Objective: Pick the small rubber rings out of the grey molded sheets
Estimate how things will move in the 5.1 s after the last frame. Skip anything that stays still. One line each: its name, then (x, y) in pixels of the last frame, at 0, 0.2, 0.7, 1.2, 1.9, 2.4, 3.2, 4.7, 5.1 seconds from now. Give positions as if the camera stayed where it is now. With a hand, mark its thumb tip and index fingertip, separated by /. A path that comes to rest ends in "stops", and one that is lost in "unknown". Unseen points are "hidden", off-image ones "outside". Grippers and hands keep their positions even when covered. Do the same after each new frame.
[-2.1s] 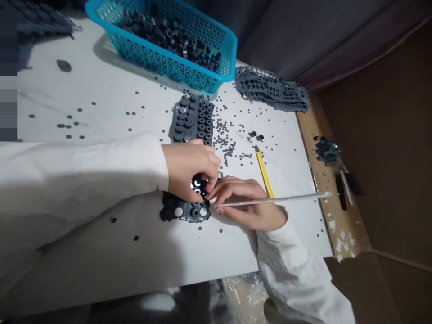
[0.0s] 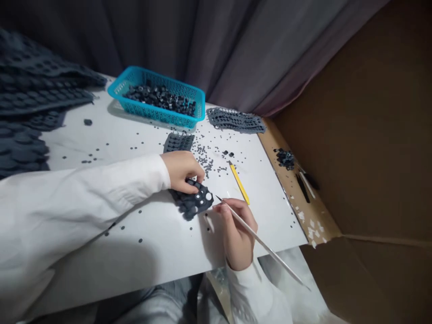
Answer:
grey molded rubber sheet with rings: (189, 184) (200, 165) (177, 176) stops
long white pointed stick: (261, 241) (296, 241) (242, 185) (239, 190) (232, 211) (240, 193) (235, 201) (236, 187) (237, 195)
left hand: (195, 188)/(195, 186) (207, 164)/(198, 163) (192, 174)/(189, 170) (191, 177)/(191, 173) (192, 178)/(191, 175) stops
right hand: (223, 205)/(223, 203) (247, 190)/(249, 184) (207, 171)/(205, 168) (199, 180)/(197, 177) (195, 188)/(190, 185) (207, 175)/(204, 170) (197, 184)/(191, 182) (199, 182)/(195, 179) (199, 184)/(193, 181)

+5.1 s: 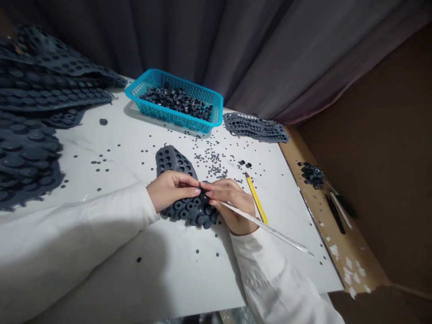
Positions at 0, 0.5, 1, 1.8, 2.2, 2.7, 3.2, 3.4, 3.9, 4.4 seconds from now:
long white pointed stick: (261, 224) (262, 225) (261, 214) (264, 225) (266, 212) (263, 220) (266, 226) (272, 214) (279, 198) (266, 213)
right hand: (211, 201)/(205, 198) (213, 199)/(207, 195) (213, 198)/(209, 194) (215, 198)/(207, 193) (216, 195)/(211, 192) (210, 200)/(205, 195) (216, 197)/(206, 193) (225, 187)/(220, 182) (242, 173)/(239, 171) (213, 197)/(210, 196)

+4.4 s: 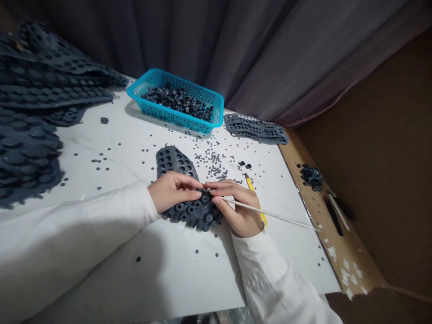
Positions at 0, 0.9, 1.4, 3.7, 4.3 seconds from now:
long white pointed stick: (266, 213) (262, 231) (267, 216) (265, 219) (263, 216)

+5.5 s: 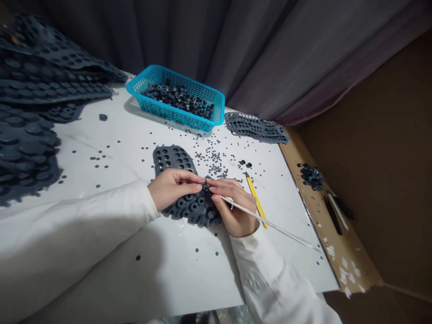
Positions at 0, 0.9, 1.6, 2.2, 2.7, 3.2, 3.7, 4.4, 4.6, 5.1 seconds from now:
long white pointed stick: (266, 221) (260, 230) (278, 197) (264, 200) (266, 224) (260, 226) (252, 233) (255, 232) (250, 241) (264, 220)
left hand: (205, 188)/(205, 182) (206, 185)/(204, 180) (198, 180)/(201, 172) (206, 182)/(198, 169) (199, 183)/(194, 164) (199, 186)/(196, 168) stops
right hand: (214, 196)/(209, 192) (216, 196)/(209, 190) (245, 172)/(241, 170) (225, 187)/(221, 183) (214, 199)/(209, 192) (213, 199)/(207, 194) (216, 195)/(210, 189) (211, 201)/(204, 197) (216, 194)/(207, 189) (214, 196)/(209, 191)

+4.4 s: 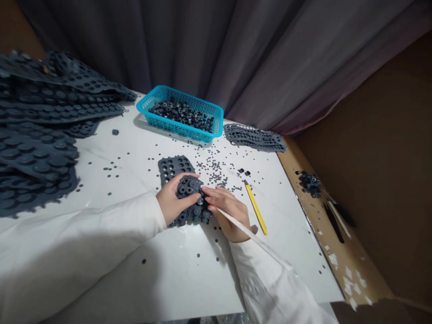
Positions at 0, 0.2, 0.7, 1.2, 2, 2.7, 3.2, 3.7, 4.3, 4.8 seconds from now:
long white pointed stick: (251, 236) (247, 244) (259, 224) (259, 229) (266, 234) (262, 221) (262, 234) (263, 235) (255, 247) (257, 242)
left hand: (200, 193)/(198, 178) (200, 193)/(198, 179) (201, 193)/(200, 178) (200, 193)/(198, 179) (202, 192)/(198, 179) (208, 197)/(201, 181) (206, 191)/(198, 177) (206, 193)/(198, 181) stops
right hand: (211, 207)/(205, 203) (216, 200)/(207, 196) (214, 203)/(209, 198) (213, 206)/(208, 201) (230, 192)/(226, 184) (218, 203)/(214, 197) (216, 207)/(213, 200) (216, 208)/(212, 202) (214, 210)/(207, 203) (214, 210)/(207, 202)

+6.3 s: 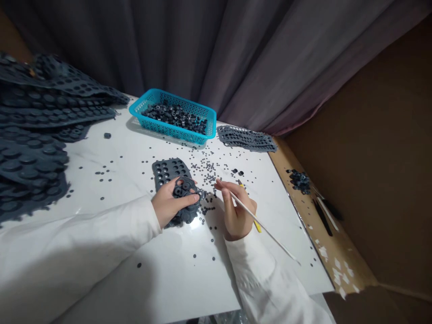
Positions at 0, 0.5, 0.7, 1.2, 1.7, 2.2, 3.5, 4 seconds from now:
grey molded rubber sheet with rings: (177, 189) (180, 189) (192, 177) (184, 173) (181, 200) (165, 206) (163, 202) (163, 202)
long white pointed stick: (259, 223) (261, 217) (233, 235) (262, 206) (168, 168) (211, 184) (195, 280) (199, 276)
left hand: (202, 194)/(194, 184) (202, 191)/(195, 182) (212, 180)/(204, 161) (143, 123)/(138, 117) (153, 280)/(159, 259) (136, 292)/(153, 270) (161, 310)/(179, 273) (161, 309)/(178, 274)
right hand: (224, 191)/(221, 184) (229, 185)/(222, 181) (212, 201)/(216, 195) (222, 212)/(233, 189) (141, 109)/(158, 133) (155, 177)/(147, 163) (166, 254)/(160, 244) (168, 257)/(164, 246)

